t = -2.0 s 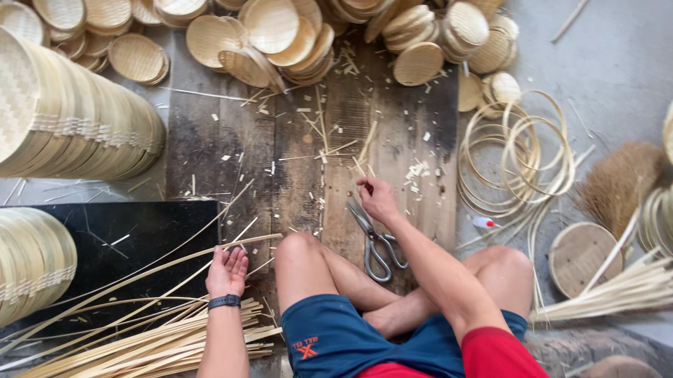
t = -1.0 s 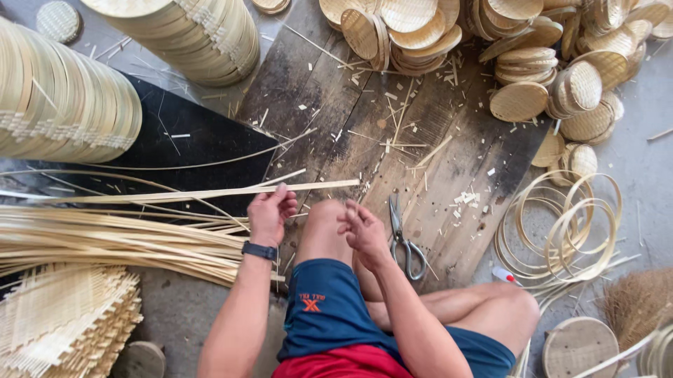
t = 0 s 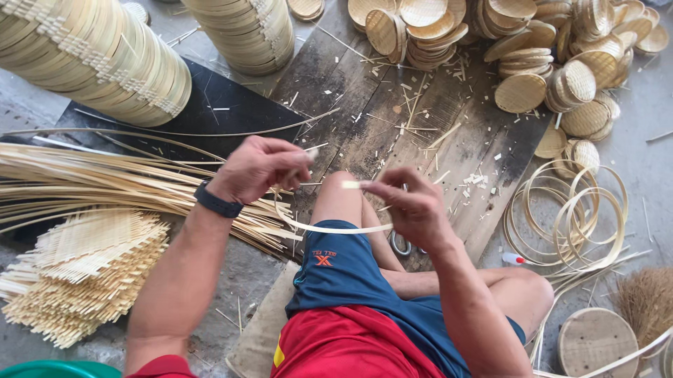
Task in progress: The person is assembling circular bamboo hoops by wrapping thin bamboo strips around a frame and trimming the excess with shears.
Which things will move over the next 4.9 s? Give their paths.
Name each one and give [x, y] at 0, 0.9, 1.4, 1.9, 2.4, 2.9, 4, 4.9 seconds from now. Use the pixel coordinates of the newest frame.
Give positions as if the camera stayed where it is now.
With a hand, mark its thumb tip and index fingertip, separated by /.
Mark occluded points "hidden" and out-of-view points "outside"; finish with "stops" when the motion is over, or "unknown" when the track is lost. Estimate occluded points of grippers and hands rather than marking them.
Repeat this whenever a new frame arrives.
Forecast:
flat bamboo hoop strip: [331, 230] [332, 228] [407, 170] [409, 185] [414, 198] [424, 220] [476, 276] [429, 220]
thin bamboo binding strip: [440, 178] [447, 187] [394, 198] [387, 212] hidden hidden hidden hidden
left hand: [299, 155]/[305, 162] [360, 200]/[355, 211] [377, 197]/[382, 201] [377, 210]/[381, 216] [387, 220]/[391, 218] [399, 220]/[401, 226] [428, 268]/[431, 273] [395, 216]/[397, 203]
right hand: [388, 193]/[371, 184] [386, 211]/[368, 200] [412, 208]/[407, 201] [392, 219]/[392, 218] [416, 215]/[423, 208] [419, 235]/[416, 233] [432, 219]/[422, 226] [388, 199]/[382, 200]

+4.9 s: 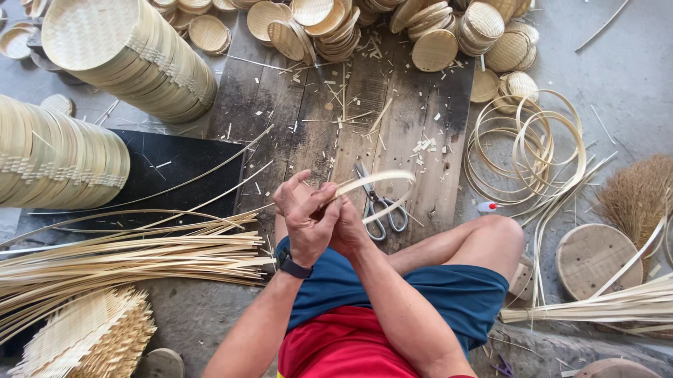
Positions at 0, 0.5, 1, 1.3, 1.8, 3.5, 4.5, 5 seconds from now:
metal shears: [374, 200] [374, 200] [374, 200] [374, 200] [374, 200] [374, 200] [392, 194] [387, 205]
flat bamboo hoop strip: [370, 195] [371, 273] [376, 264] [374, 283] [286, 200] [352, 188] [313, 163] [296, 155]
thin bamboo binding strip: hidden [339, 209] [345, 204] [356, 206] [360, 200] hidden hidden hidden
left hand: [335, 204]/[331, 192] [339, 211]/[342, 202] [341, 206]/[342, 211] [350, 211]/[351, 207] [340, 192]/[347, 194] [327, 182]/[324, 176] [279, 183]/[286, 181] [295, 180]/[294, 172]
right hand: [328, 191]/[324, 194] [345, 191]/[346, 191] [355, 216]/[347, 209] [356, 192]/[360, 192] [374, 200]/[365, 193] [388, 201]/[379, 202] [386, 215]/[402, 199] [376, 232]/[383, 221]

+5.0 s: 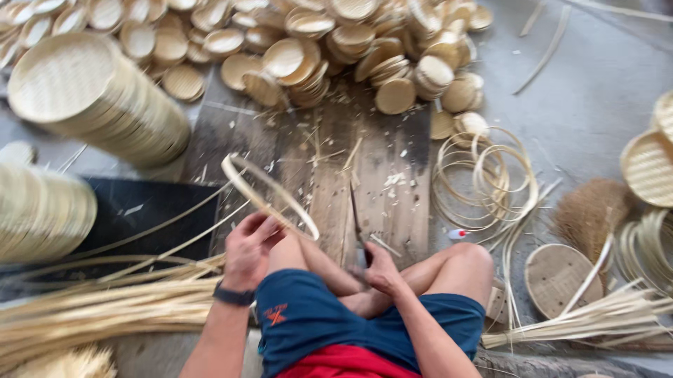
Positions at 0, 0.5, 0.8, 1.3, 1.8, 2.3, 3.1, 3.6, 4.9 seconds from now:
metal shears: [360, 239] [337, 256] [355, 241] [358, 219] stops
flat bamboo hoop strip: [270, 197] [296, 201] [298, 199] [327, 259] [362, 294] [361, 276] [459, 163] [459, 163] hidden
flat bamboo hoop strip: [158, 257] [158, 257] [158, 257] [158, 257] [158, 257] [158, 257] [158, 257] [162, 255] [264, 277]
left hand: [270, 222]/[269, 214] [290, 225]/[290, 220] [280, 222]/[282, 216] [284, 221]/[294, 221] [318, 199]/[320, 247] [327, 209]/[325, 234] [245, 235]/[230, 221] [228, 231]/[226, 229] [162, 222]/[175, 214]
right hand: [352, 267]/[358, 256] [333, 274]/[353, 262] [344, 256]/[364, 255] [386, 209]/[392, 191] [323, 242]/[346, 234] [356, 215]/[373, 224] [473, 221]/[458, 224] [407, 246]/[404, 243] [338, 207]/[336, 187]

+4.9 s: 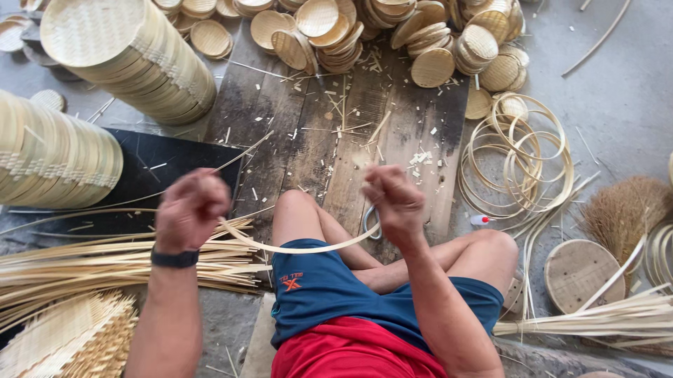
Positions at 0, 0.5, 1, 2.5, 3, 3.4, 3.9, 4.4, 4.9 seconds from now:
flat bamboo hoop strip: [300, 250] [300, 246] [323, 243] [336, 190] [425, 177] [471, 168] [423, 168] [374, 166] [387, 170]
thin bamboo binding strip: hidden hidden hidden [489, 263] [555, 262] [504, 224] [392, 204] hidden hidden
left hand: [201, 181]/[214, 175] [320, 205]/[319, 215] [321, 218]/[317, 230] [303, 187]/[310, 193] [381, 187]/[385, 192] [407, 204]/[413, 206] [383, 202]/[389, 209] [377, 202]/[380, 204] [365, 196]/[370, 206]
right hand: [376, 187]/[378, 166] [346, 220]/[320, 213] [346, 225]/[331, 219] [487, 268]/[484, 272] [538, 265]/[535, 258] [431, 209]/[432, 205] [401, 208]/[400, 203] [408, 192]/[417, 180] [402, 210]/[396, 220]

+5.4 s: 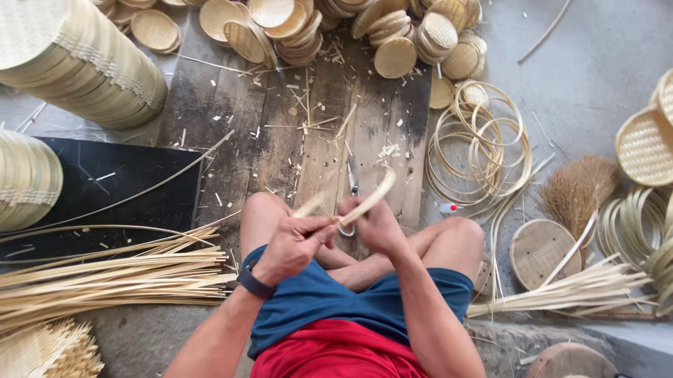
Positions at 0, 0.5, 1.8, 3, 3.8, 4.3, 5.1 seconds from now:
flat bamboo hoop strip: [347, 197] [341, 184] [322, 185] [290, 181] [326, 238] [272, 256] [289, 203]
thin bamboo binding strip: hidden hidden [325, 211] [293, 209] [296, 208] [299, 216] [206, 179]
left hand: [336, 231]/[345, 224] [328, 220]/[333, 227] [320, 225]/[327, 213] [308, 223]/[318, 204] [267, 229]/[276, 233] [288, 218]/[295, 218] [226, 184]/[222, 183]
right hand: [341, 204]/[338, 208] [345, 230]/[345, 229] [327, 207]/[325, 209] [318, 226]/[318, 210] [278, 221]/[278, 219] [314, 213]/[317, 215] [376, 187]/[366, 190]

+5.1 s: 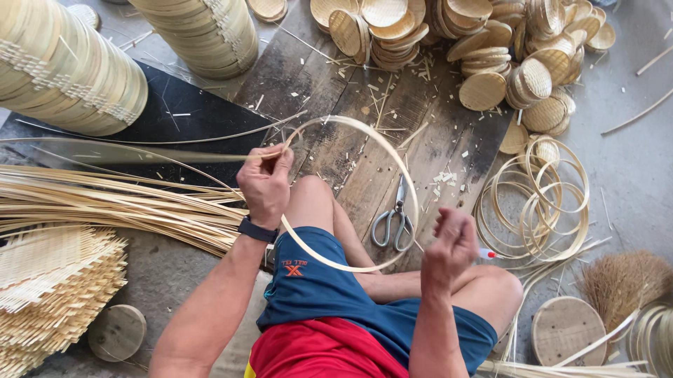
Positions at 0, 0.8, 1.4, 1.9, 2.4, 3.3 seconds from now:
metal shears: [397, 213] [397, 213] [394, 226] [376, 247] [376, 254] [374, 196]
flat bamboo hoop strip: [349, 194] [358, 159] [338, 163] [348, 164] [362, 188] [387, 269]
thin bamboo binding strip: [289, 145] [419, 304] [341, 163] [384, 158] [402, 186] [403, 164]
left hand: [300, 155]/[296, 154] [322, 170]/[325, 156] [321, 166]/[326, 159] [337, 180]/[341, 175] [351, 194]/[354, 190] [373, 204]/[381, 212]
right hand: [441, 209]/[427, 208] [416, 238]/[393, 249] [382, 254]/[392, 249] [367, 268]/[387, 264] [365, 265]/[384, 268] [375, 217]/[398, 200]

